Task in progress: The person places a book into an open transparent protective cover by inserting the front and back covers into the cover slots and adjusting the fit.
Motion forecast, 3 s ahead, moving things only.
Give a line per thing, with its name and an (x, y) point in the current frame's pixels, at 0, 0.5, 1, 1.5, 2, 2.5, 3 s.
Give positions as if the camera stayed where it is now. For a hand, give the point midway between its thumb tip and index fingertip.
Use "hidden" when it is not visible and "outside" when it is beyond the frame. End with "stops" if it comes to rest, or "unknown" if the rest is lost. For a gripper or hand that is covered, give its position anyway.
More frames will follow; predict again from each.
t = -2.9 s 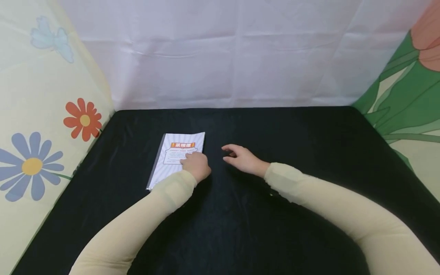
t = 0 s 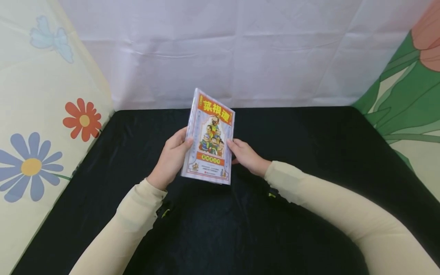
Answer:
illustrated book in transparent cover: (210, 139) (215, 138) (217, 140) (222, 147) (223, 152) (225, 156) (227, 158)
left hand: (203, 131) (206, 133) (206, 138) (210, 148) (212, 154) (214, 159) (214, 162)
right hand: (234, 142) (239, 139) (249, 138) (254, 142) (254, 147) (256, 150) (257, 153)

